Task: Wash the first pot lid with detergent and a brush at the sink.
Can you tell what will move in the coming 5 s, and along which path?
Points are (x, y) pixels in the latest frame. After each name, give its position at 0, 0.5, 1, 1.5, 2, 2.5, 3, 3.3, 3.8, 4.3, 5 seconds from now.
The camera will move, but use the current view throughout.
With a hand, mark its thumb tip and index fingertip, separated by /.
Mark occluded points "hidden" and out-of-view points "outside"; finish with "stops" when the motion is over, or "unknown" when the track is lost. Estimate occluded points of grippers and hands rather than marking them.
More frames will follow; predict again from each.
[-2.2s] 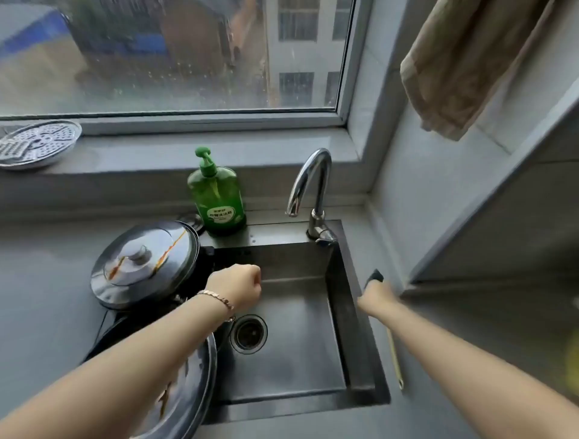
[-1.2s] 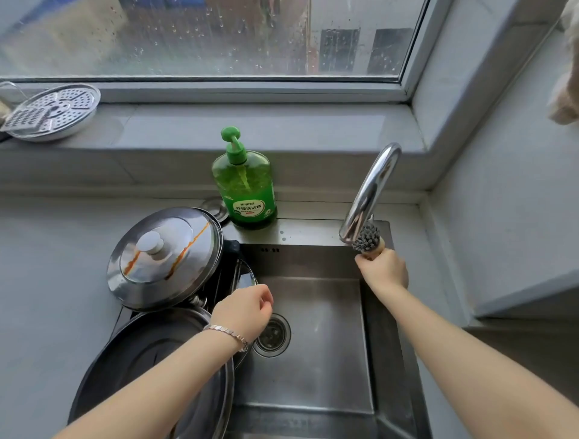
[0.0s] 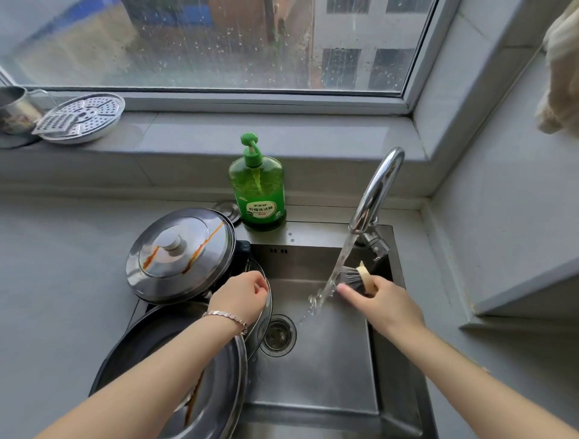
long-handled dish brush: (373, 288) (384, 320) (395, 350) (297, 244) (291, 232) (281, 229) (281, 229) (295, 251) (302, 257) (312, 337) (269, 360)
large steel pot lid with black knob: (172, 387) (172, 387) (172, 387) (172, 387) (172, 387) (172, 387) (172, 387) (172, 387) (172, 387) (172, 387) (164, 398)
chrome faucet lever: (378, 247) (368, 240) (376, 247) stops
left hand: (260, 289)/(268, 295) (251, 268)/(259, 273) (246, 258)/(256, 255) (221, 175)/(226, 155) (265, 131)/(265, 148) (263, 138)/(266, 150) (263, 137)/(260, 143) (266, 140)/(261, 150) (264, 152)/(254, 137) (166, 403)/(135, 391) outside
right hand: (340, 281)/(357, 290) (351, 236)/(361, 253) (351, 342)/(343, 320) (282, 246)/(278, 252) (277, 174)/(267, 194) (269, 173)/(256, 192) (270, 173)/(257, 192) (280, 193)/(270, 212) (293, 227)/(286, 253) (300, 317)/(301, 349) (257, 346)/(263, 373)

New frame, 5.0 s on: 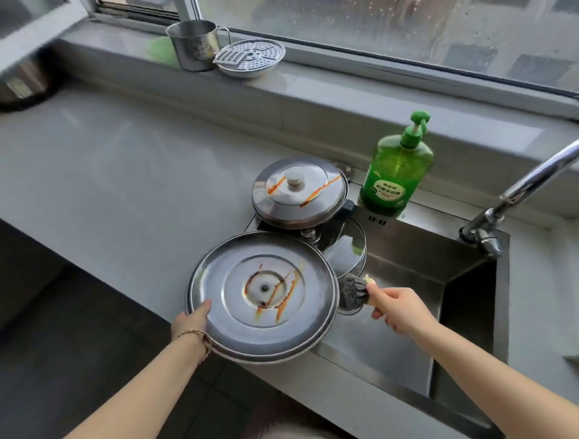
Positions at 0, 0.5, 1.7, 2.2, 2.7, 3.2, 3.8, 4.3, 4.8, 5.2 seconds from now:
long-handled dish brush: (373, 294) (408, 277) (466, 295) (458, 280) (452, 314) (470, 274) (459, 239) (448, 256) (465, 280) (513, 370)
large steel pot lid with black knob: (264, 294) (337, 280) (502, 289) (481, 273) (471, 256) (479, 282) (486, 289) (480, 281) (474, 275) (450, 258)
left hand: (212, 299)/(200, 313) (277, 262)/(263, 257) (409, 293)/(421, 264) (400, 281)/(409, 248) (396, 268)/(412, 231) (400, 283)/(416, 253) (396, 288)/(418, 264) (389, 282)/(412, 251) (392, 282)/(413, 253) (363, 273)/(370, 237)
right hand: (366, 279)/(362, 303) (402, 278)/(391, 256) (466, 299)/(451, 275) (458, 287)/(444, 263) (445, 313)/(431, 288) (469, 275)/(456, 254) (458, 236)/(451, 216) (449, 261)/(443, 237) (461, 283)/(454, 261) (492, 306)/(500, 321)

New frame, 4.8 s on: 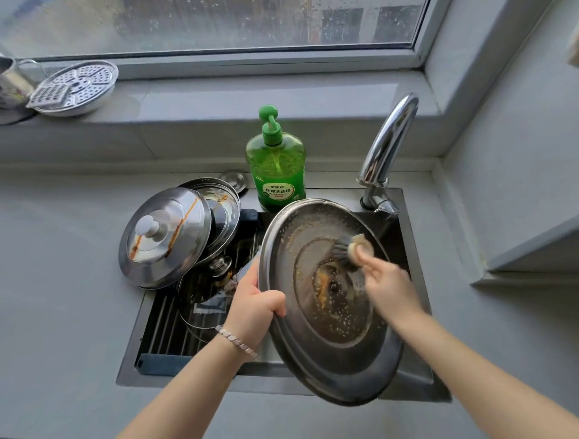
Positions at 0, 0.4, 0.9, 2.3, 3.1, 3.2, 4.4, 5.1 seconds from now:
long-handled dish brush: (366, 261) (431, 326) (428, 319) (326, 256) (317, 250) (341, 228) (350, 265) (403, 325)
large steel pot lid with black knob: (332, 297) (311, 274) (323, 276) (354, 322) (337, 314) (341, 317) (325, 295) (306, 270)
left hand: (281, 313)/(295, 269) (262, 304)/(256, 262) (240, 255)/(231, 255) (283, 322)/(301, 276) (281, 318)/(297, 268) (279, 322)/(293, 273) (274, 320)/(279, 264) (284, 313)/(258, 266)
right hand: (363, 265)/(352, 245) (397, 274)/(410, 281) (381, 276)/(381, 274) (324, 255)/(306, 230) (314, 251)/(300, 219) (335, 229)/(329, 198) (352, 268)/(344, 240) (375, 281)/(391, 261)

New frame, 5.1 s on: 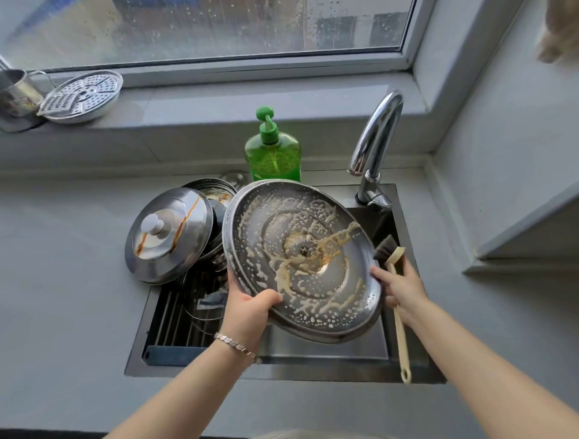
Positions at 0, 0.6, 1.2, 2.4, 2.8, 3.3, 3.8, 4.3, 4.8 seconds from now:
long-handled dish brush: (397, 310) (418, 273) (348, 209) (376, 232) (358, 261) (376, 282) (387, 306) (418, 288) (382, 239)
large steel pot lid with black knob: (303, 258) (310, 293) (332, 306) (313, 277) (305, 262) (299, 258) (320, 256) (370, 289) (355, 274)
left hand: (282, 295)/(258, 252) (248, 273)/(253, 270) (274, 309)/(292, 264) (267, 309)/(271, 260) (266, 298)/(269, 247) (262, 291)/(259, 240) (288, 280)/(279, 232) (342, 262)/(349, 273) (358, 274)/(345, 291)
right hand: (369, 269)/(385, 251) (376, 257)/(385, 214) (341, 205)/(340, 183) (370, 237)/(370, 211) (357, 269)/(351, 243) (370, 287)/(368, 260) (374, 310)/(372, 275) (398, 292)/(397, 299) (366, 248)/(360, 251)

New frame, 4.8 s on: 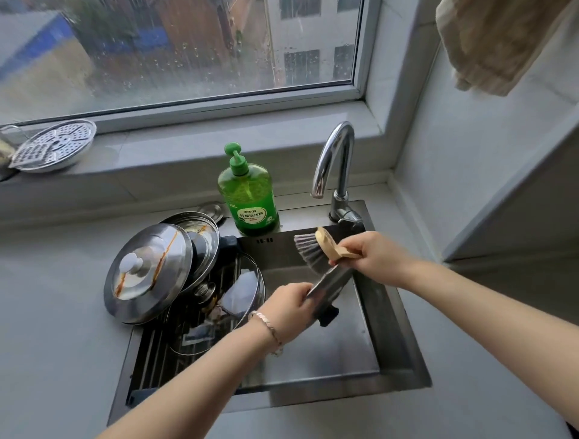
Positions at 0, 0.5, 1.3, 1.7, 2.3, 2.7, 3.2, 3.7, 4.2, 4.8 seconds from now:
long-handled dish brush: (348, 253) (322, 267) (320, 233) (314, 243) (312, 257) (293, 299) (356, 337) (358, 328) (318, 287) (331, 295)
large steel pot lid with black knob: (327, 290) (298, 304) (299, 308) (298, 295) (286, 282) (277, 286) (284, 309) (288, 302) (287, 297) (282, 288)
left hand: (330, 289)/(321, 307) (285, 267)/(291, 291) (294, 282)/(285, 296) (294, 279)/(288, 287) (270, 247)/(270, 277) (249, 255)/(265, 258) (250, 271)/(263, 271) (251, 270)/(262, 274) (249, 273)/(257, 266) (243, 264)/(257, 264)
right hand: (335, 264)/(330, 267) (310, 267)/(310, 240) (307, 234)/(314, 221) (305, 247)/(310, 227) (303, 263)/(306, 240) (277, 306)/(275, 272) (287, 338)/(276, 312) (284, 311)/(277, 282) (305, 288)/(306, 269) (319, 296)/(321, 279)

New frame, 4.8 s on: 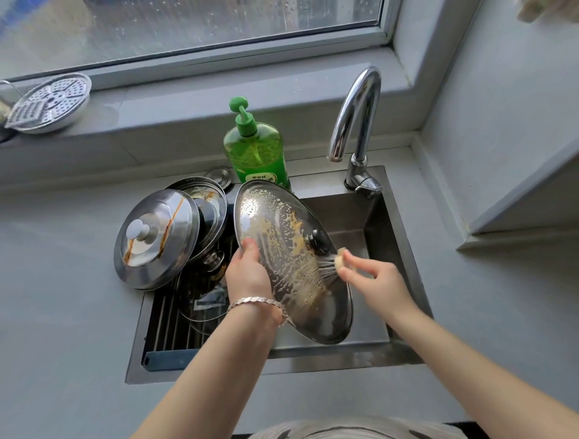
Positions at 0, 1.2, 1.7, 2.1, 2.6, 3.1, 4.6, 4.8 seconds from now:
long-handled dish brush: (346, 268) (387, 307) (387, 314) (408, 280) (364, 269) (346, 231) (430, 272) (427, 270)
large steel pot lid with black knob: (293, 261) (285, 256) (285, 258) (297, 276) (311, 286) (296, 267) (303, 266) (301, 263)
left hand: (251, 234)/(266, 235) (243, 234)/(256, 243) (237, 232)/(249, 240) (240, 237)/(255, 245) (267, 233)/(280, 243) (242, 238)/(266, 261) (269, 241)/(290, 269) (268, 239)/(291, 259)
right hand: (333, 270)/(335, 251) (321, 317)/(304, 290) (333, 321)/(322, 288) (355, 239)/(375, 210) (319, 248)/(338, 218) (324, 223)/(331, 199) (337, 241)/(336, 218) (339, 237)/(339, 218)

